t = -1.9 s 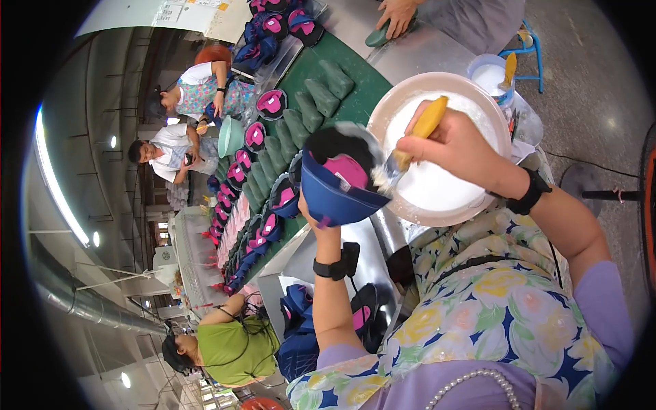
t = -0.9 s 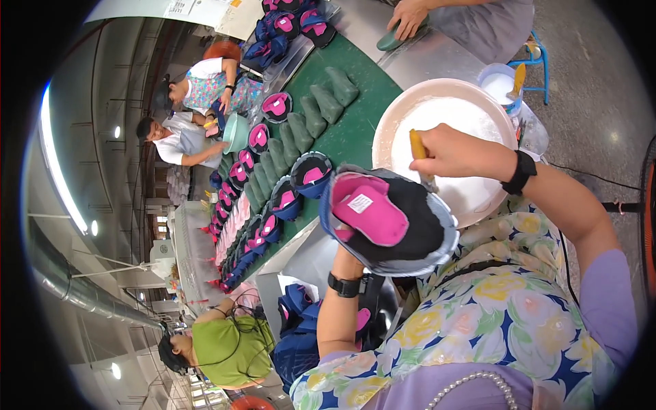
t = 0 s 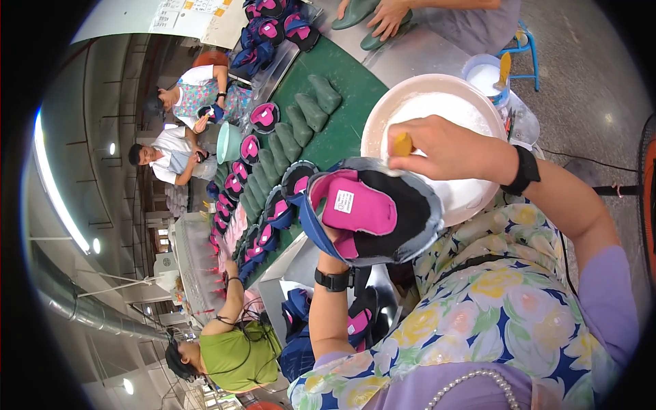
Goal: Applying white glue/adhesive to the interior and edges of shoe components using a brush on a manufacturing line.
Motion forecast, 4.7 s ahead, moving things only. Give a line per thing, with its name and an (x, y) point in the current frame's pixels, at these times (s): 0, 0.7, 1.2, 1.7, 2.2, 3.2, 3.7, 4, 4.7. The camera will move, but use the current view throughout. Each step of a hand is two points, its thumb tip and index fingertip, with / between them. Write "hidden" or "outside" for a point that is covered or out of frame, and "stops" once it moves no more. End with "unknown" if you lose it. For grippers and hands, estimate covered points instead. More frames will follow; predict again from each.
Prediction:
yellow-handled glue brush: (400, 151) (413, 187) (409, 172) (409, 155) (467, 115) (454, 150) (469, 154) (459, 150) (440, 133)
navy shoe upper with pink lining: (371, 211) (339, 198) (340, 209) (330, 195) (321, 162) (289, 189) stops
navy shoe upper with pink lining: hidden hidden hidden hidden hidden (292, 254) (334, 249) (349, 244) (290, 262)
navy shoe upper with pink lining: hidden hidden hidden hidden hidden (299, 257) (340, 249) (314, 249) (318, 252)
left hand: (327, 207)/(340, 191) (311, 215)/(314, 199) (307, 238)/(300, 223) (318, 202)/(305, 192) (319, 189)/(315, 183) (289, 263)/(290, 254) (339, 269)/(324, 250) (358, 263)/(365, 244) (277, 267)/(277, 267)
right hand: (397, 166)/(404, 154) (408, 200)/(411, 187) (393, 172)/(410, 173) (398, 160)/(410, 155) (456, 119)/(464, 120) (449, 141)/(456, 138) (465, 143)/(471, 142) (452, 140)/(458, 139) (432, 143)/(445, 136)

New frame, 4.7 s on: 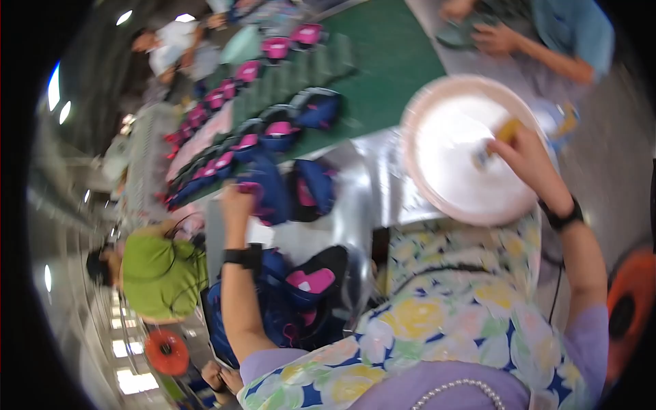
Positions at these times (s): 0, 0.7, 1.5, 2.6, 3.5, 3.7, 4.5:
yellow-handled glue brush: (497, 141) (480, 104) (470, 129) (450, 132) (484, 137) (478, 135) (478, 165)
navy shoe upper with pink lining: (263, 190) (370, 159) (370, 126) (385, 181) (376, 181) (371, 172) (349, 136)
left hand: (246, 190)/(247, 189) (336, 125)/(349, 107) (348, 136)/(338, 107) (362, 154)/(368, 144) (320, 152)/(325, 141) (320, 150)/(325, 140) (325, 146)/(326, 137)
right hand: (488, 145)/(497, 146) (474, 114)/(478, 106) (464, 126)/(469, 129) (440, 145)/(449, 136) (476, 145)/(479, 137) (473, 149)/(476, 138) (463, 170)/(472, 162)

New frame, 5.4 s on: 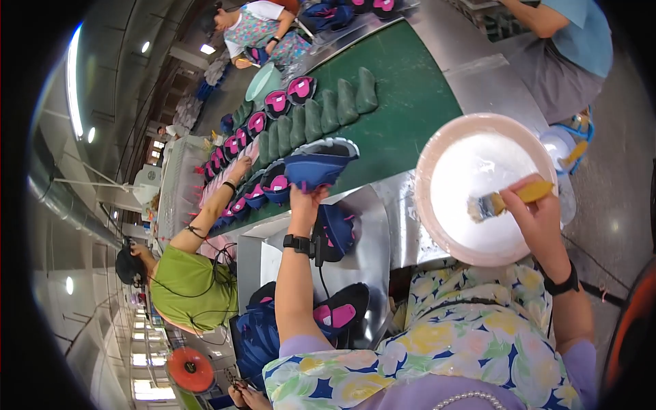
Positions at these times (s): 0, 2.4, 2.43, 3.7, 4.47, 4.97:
yellow-handled glue brush: (510, 199) (459, 147) (458, 149) (486, 161) (491, 165) (454, 194)
navy shoe upper with pink lining: (320, 164) hidden hidden hidden hidden (352, 179)
navy shoe upper with pink lining: (334, 232) (383, 210) (388, 209) (397, 180) (380, 179) (399, 177)
left hand: (306, 179)/(312, 174) (347, 184)/(350, 160) (350, 183)/(353, 156) (352, 186)/(351, 181) (360, 188)/(334, 175) (391, 189)/(378, 167)
right hand: (507, 197)/(511, 195) (459, 162)/(468, 148) (452, 163)/(461, 148) (478, 155)/(483, 157) (477, 169)/(486, 169) (464, 199)/(451, 184)

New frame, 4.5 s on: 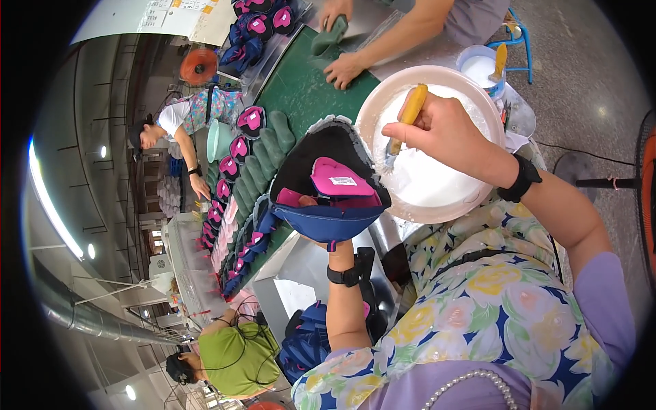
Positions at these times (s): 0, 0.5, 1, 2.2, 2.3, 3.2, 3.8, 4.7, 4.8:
yellow-handled glue brush: (404, 125) (382, 169) (408, 146) (413, 123) (407, 149) (420, 127) (397, 136) (402, 168) (419, 174)
navy shoe upper with pink lining: (329, 182) (338, 176) (321, 177) (353, 200) (366, 214) (369, 208) (381, 201) (320, 197) (315, 192)
left hand: (321, 197)/(294, 196) (342, 187)/(325, 172) (323, 202)/(315, 196) (338, 194)/(340, 178) (368, 201)/(377, 180) (355, 201)/(353, 182) (354, 183)/(352, 165) (293, 207)/(300, 206) (290, 210)/(304, 211)
right hand: (388, 138)/(405, 130) (394, 169)/(376, 161) (412, 157)/(408, 144) (407, 132)/(408, 119) (402, 160)/(400, 145) (419, 142)/(423, 131) (400, 156)/(402, 144) (406, 173)/(408, 159) (412, 181)/(414, 168)

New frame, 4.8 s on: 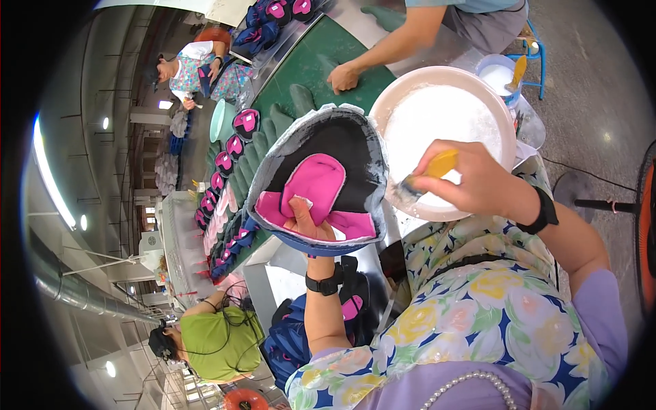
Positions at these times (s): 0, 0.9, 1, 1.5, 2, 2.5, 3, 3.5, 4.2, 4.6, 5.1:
yellow-handled glue brush: (428, 174) (468, 128) (470, 126) (461, 125) (454, 157) (455, 158) (424, 140) (430, 108) (419, 116) (413, 134) (377, 192)
navy shoe upper with pink lining: (318, 181) (277, 176) (273, 171) (269, 193) stops
navy shoe upper with pink lining: (353, 305) (353, 305) (353, 305) (353, 305) (348, 309) (320, 247) (339, 235) hidden hidden hidden hidden
left hand: (289, 198)/(302, 201) (299, 188)/(288, 180) (298, 184)/(285, 175) (265, 225)/(259, 219) (359, 299)/(348, 280) (333, 213)/(325, 205) (365, 242)/(371, 215) unknown
right hand: (420, 181)/(424, 167) (468, 127)/(466, 119) (471, 126)/(469, 119) (462, 121)/(461, 116) (456, 157)/(452, 148) (455, 157)/(455, 150) (421, 142)/(428, 133) (427, 117)/(432, 108) (405, 113)/(419, 114) (399, 131)/(409, 134) (383, 206)/(379, 190)

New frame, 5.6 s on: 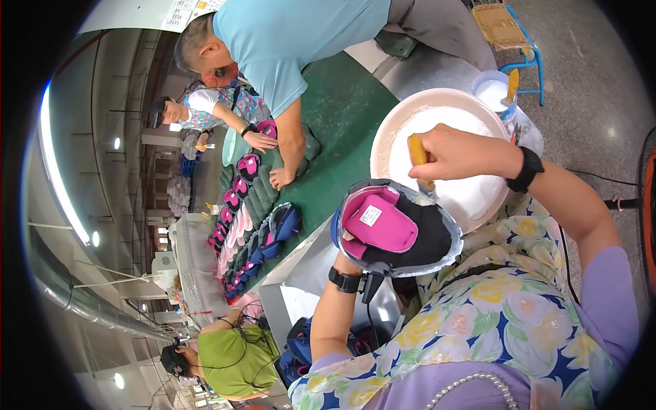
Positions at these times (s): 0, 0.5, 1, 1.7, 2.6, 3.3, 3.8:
yellow-handled glue brush: (420, 162) (409, 167) (409, 214) (472, 151) (472, 165) (481, 169) (421, 171)
navy shoe upper with pink lining: hidden (397, 230) (348, 199) (292, 201) (292, 210) stops
navy shoe upper with pink lining: hidden hidden hidden hidden (333, 318) (365, 235) (361, 230)
right hand: (412, 173)/(424, 165) (412, 184)/(418, 170) (411, 216)/(414, 206) (471, 143)/(473, 141) (473, 160)/(473, 155) (480, 165)/(481, 159) (419, 177)/(423, 167)

